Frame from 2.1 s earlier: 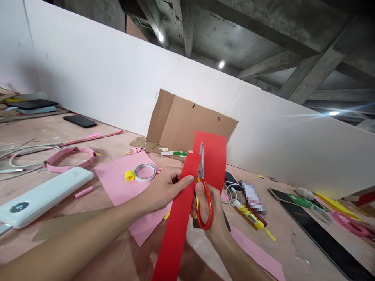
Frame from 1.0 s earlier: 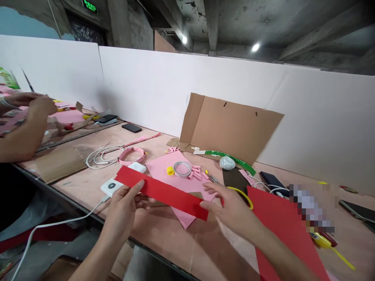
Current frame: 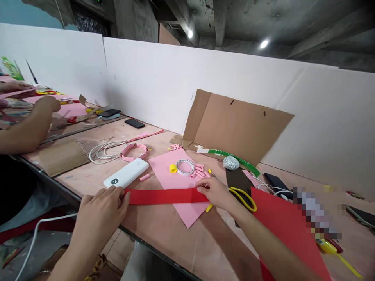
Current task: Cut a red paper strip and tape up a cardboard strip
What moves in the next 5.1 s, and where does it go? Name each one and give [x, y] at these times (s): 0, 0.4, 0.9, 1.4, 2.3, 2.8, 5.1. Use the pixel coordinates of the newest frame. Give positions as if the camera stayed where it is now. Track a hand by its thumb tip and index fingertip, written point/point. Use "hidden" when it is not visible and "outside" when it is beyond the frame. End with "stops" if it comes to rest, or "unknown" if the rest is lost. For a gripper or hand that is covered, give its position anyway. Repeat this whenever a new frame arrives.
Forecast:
red paper strip: [165, 197] [165, 197] [167, 199] [171, 206] [170, 207] [179, 212] [201, 231]
left hand: [125, 194]/[121, 202] [127, 195]/[122, 200] [129, 195]/[126, 198] [139, 200]/[141, 199] [138, 203]/[141, 199] [149, 206]/[152, 208] [157, 214]/[171, 212]
right hand: [197, 188]/[194, 188] [197, 188]/[196, 190] [195, 201]/[202, 201] [204, 207]/[205, 211] [204, 206]/[205, 214] [212, 213]/[216, 224] [269, 247]/[250, 239]

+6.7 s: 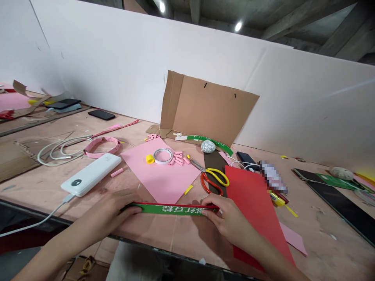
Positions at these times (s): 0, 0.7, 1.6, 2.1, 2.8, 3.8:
red paper strip: [173, 205] [171, 192] [169, 181] [168, 186] [169, 193] [173, 186]
green printed cardboard strip: [172, 210] [167, 200] [162, 188] [162, 194] [163, 202] [169, 194]
left hand: [140, 205]/[144, 208] [130, 170]/[131, 176] [164, 186]/[164, 199] [154, 170]/[158, 176] [135, 149]/[137, 155] [135, 151]/[134, 157]
right hand: [203, 208]/[200, 210] [195, 215]/[196, 214] [180, 213]/[180, 212] [175, 219]/[175, 221] [179, 227]/[181, 230] [189, 214]/[186, 215]

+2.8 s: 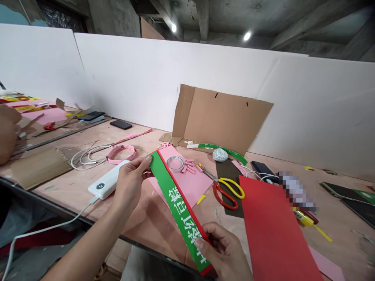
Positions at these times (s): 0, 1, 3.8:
red paper strip: [183, 201] [187, 194] [187, 223]
green printed cardboard strip: [179, 209] [183, 201] [190, 218]
left hand: [154, 157]/[154, 162] [153, 159]/[152, 163] [154, 219]/[164, 214]
right hand: [195, 236]/[195, 241] [204, 224]/[201, 225] [234, 175]/[230, 168]

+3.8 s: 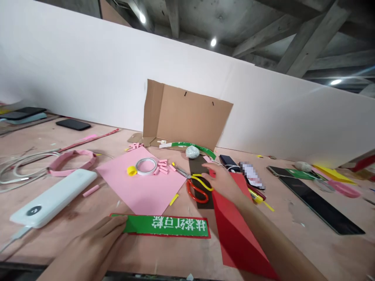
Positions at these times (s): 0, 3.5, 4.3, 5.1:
red paper strip: [161, 235] [161, 235] [159, 235] [160, 223]
green printed cardboard strip: [161, 226] [158, 211] [148, 219] [150, 198]
yellow glue stick: [255, 196] [216, 207] [203, 213] [199, 225]
left hand: [117, 239]/[131, 229] [110, 211]/[123, 210] [125, 211]/[133, 213] [110, 234]/[129, 231]
right hand: [203, 173]/[200, 166] [229, 197]/[214, 196] [205, 204]/[204, 204] [197, 215]/[196, 217]

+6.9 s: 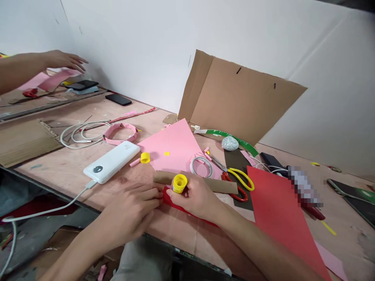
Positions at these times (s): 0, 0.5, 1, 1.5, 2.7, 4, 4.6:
red paper strip: [182, 208] [181, 210] [183, 212] [184, 210] [185, 200] [194, 205] [192, 203]
yellow glue stick: [179, 186] [172, 184] [169, 184] [181, 186] [197, 193] [222, 201] [226, 206]
left hand: [153, 207]/[161, 213] [153, 204]/[155, 213] [152, 206]/[154, 216] [152, 206]/[157, 212] [153, 204]/[162, 207] [155, 203]/[163, 207] [155, 205]/[167, 200]
right hand: [167, 190]/[176, 193] [164, 192]/[172, 191] [162, 190]/[170, 190] [168, 194]/[177, 194] [184, 199]/[194, 201] [207, 205]/[212, 210] [213, 211]/[215, 211]

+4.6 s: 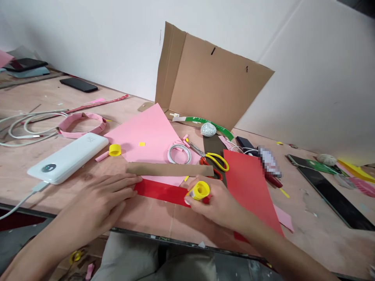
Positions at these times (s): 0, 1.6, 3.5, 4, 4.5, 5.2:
red paper strip: [168, 193] [175, 193] hidden hidden [180, 193] [183, 195]
yellow glue stick: [199, 191] [221, 195] [235, 195] [241, 201] [231, 200] [221, 173]
right hand: [187, 198]/[189, 198] [213, 198]/[216, 198] [228, 198]/[232, 199] [229, 202]/[233, 203] [220, 204]/[224, 205] [212, 179]/[210, 166]

